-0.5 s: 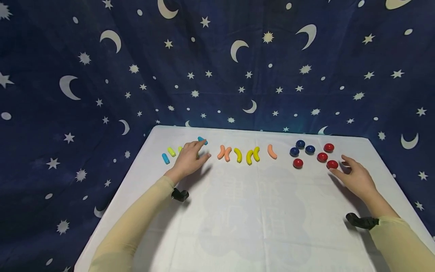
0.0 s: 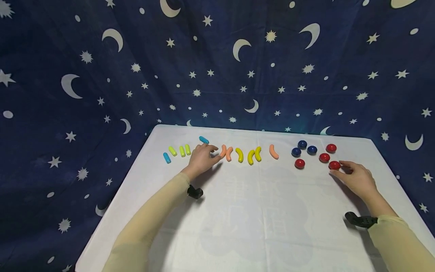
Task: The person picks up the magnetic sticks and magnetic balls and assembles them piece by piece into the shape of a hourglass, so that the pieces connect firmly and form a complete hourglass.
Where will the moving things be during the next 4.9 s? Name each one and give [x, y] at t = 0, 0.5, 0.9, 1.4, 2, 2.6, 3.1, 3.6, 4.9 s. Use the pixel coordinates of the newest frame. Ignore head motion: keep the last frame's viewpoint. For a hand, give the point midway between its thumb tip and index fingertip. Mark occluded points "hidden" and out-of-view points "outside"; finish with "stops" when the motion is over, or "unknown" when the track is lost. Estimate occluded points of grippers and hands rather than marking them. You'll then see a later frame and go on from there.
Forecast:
pink curved magnetic stick: [224, 152] [223, 152] [222, 152] [216, 165] [216, 175] [222, 176] [220, 175] [220, 175] [230, 176]
red magnetic ball: [334, 165] [334, 167] [334, 166] [334, 166] [334, 166] [334, 166] [335, 167] [335, 168] [246, 177]
left hand: [221, 153] [223, 158] [221, 159] [213, 170] [216, 178] [223, 179] [220, 176] [221, 177] [230, 179]
right hand: [341, 168] [342, 169] [343, 170] [343, 169] [342, 167] [342, 169] [342, 169] [343, 170] [248, 179]

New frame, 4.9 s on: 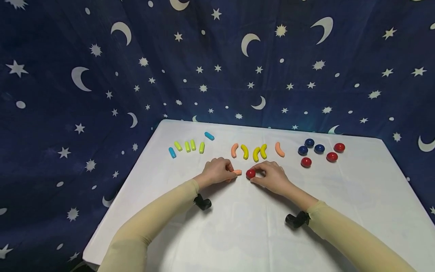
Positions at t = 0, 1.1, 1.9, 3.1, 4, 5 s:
pink curved magnetic stick: [235, 173] [233, 184] [233, 183] [230, 183] stops
red magnetic ball: [251, 174] [244, 173] stops
pink curved magnetic stick: [279, 150] [279, 150] [279, 150] [274, 173] [276, 176] [253, 176]
right hand: [253, 176] [246, 175] [297, 154] [279, 174] [282, 176] [257, 178]

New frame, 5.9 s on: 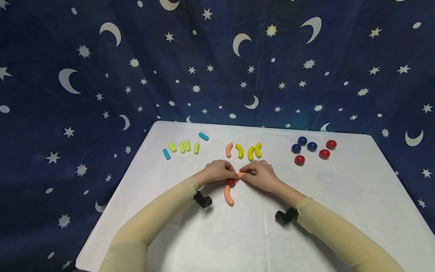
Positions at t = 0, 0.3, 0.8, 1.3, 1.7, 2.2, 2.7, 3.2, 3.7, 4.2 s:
pink curved magnetic stick: [228, 196] [229, 198] [229, 200] [229, 200] [229, 199] [229, 199] [229, 199] [229, 199] [232, 201] [241, 208]
red magnetic ball: [230, 182] [230, 183] [230, 184] [230, 184] [229, 184] [230, 184] [229, 184] [229, 183] [230, 185] [232, 194]
red magnetic ball: [299, 160] [299, 160] [299, 160] [299, 160] [301, 160] [292, 163] [262, 178] [255, 180] [253, 177] [248, 176]
right hand: [242, 175] [244, 177] [269, 163] [306, 159] [304, 162] [295, 165] [263, 180] [257, 182] [255, 179] [249, 177]

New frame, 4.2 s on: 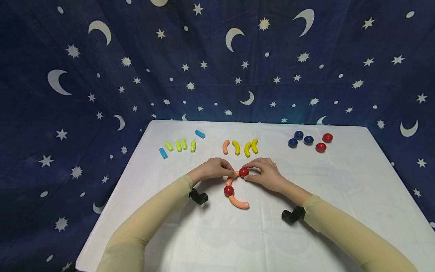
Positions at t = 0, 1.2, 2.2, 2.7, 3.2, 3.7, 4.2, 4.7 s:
yellow curved magnetic stick: [254, 147] [254, 147] [256, 148] [268, 162] [267, 161] [268, 158] [259, 165] [250, 171]
right hand: [245, 174] [250, 164] [264, 154] [276, 166] [273, 162] [276, 157] [265, 168] [256, 173]

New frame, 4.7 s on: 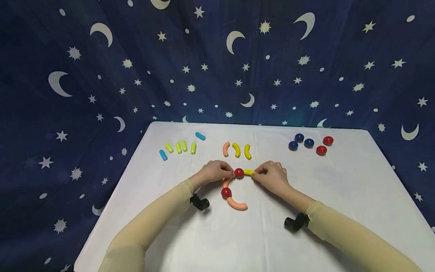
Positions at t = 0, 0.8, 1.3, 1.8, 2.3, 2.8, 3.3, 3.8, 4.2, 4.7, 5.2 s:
pink curved magnetic stick: [236, 206] [239, 207] [245, 210] [246, 214] [246, 215] [246, 215] [246, 214] [246, 215] [246, 215] [246, 214] [250, 213]
red magnetic ball: [226, 193] [228, 196] [231, 202] [231, 208] [231, 208] [231, 209] [231, 209] [231, 209] [231, 209] [231, 208] [235, 211]
pink curved magnetic stick: [227, 181] [228, 183] [227, 189] [224, 194] [224, 196] [224, 195] [224, 195] [223, 196] [223, 195] [223, 196] [224, 200]
red magnetic ball: [239, 173] [238, 174] [235, 178] [230, 182] [230, 182] [230, 183] [230, 182] [228, 183] [229, 183] [228, 183] [226, 186]
yellow curved magnetic stick: [250, 173] [250, 172] [246, 173] [242, 173] [243, 174] [243, 174] [243, 175] [242, 175] [241, 174] [241, 175] [236, 174]
red magnetic ball: [322, 150] [322, 150] [322, 150] [322, 150] [321, 150] [321, 150] [317, 153] [278, 168] [259, 178] [253, 179] [247, 174]
right hand: [256, 175] [254, 174] [249, 174] [244, 173] [320, 147] [327, 151] [323, 156] [281, 170] [261, 181] [254, 180] [250, 174]

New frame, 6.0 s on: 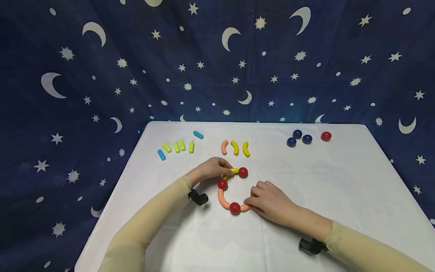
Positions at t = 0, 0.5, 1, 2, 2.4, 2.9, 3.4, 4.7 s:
pink curved magnetic stick: [249, 206] [259, 185] [256, 184] [255, 180] [257, 180] [258, 181] [260, 189] [259, 189]
red magnetic ball: [235, 209] [252, 197] [253, 197] [255, 194] [256, 194] [254, 194] [248, 194] [246, 193]
pink curved magnetic stick: [222, 199] [238, 201] [238, 201] [241, 198] [240, 196] [240, 195] [237, 186] [235, 185]
red magnetic ball: [222, 184] [226, 190] [228, 190] [230, 187] [231, 185] [231, 182] [238, 172] [237, 170]
yellow curved magnetic stick: [231, 172] [230, 176] [231, 176] [235, 174] [238, 171] [238, 172] [250, 168] [249, 168]
red magnetic ball: [243, 172] [241, 172] [243, 172] [246, 171] [250, 170] [250, 170] [262, 174] [261, 175]
left hand: [234, 173] [234, 176] [235, 176] [239, 173] [240, 172] [232, 183] [239, 171] [157, 151]
right hand: [250, 207] [263, 187] [257, 183] [256, 179] [260, 179] [253, 169] [264, 175] [265, 176]

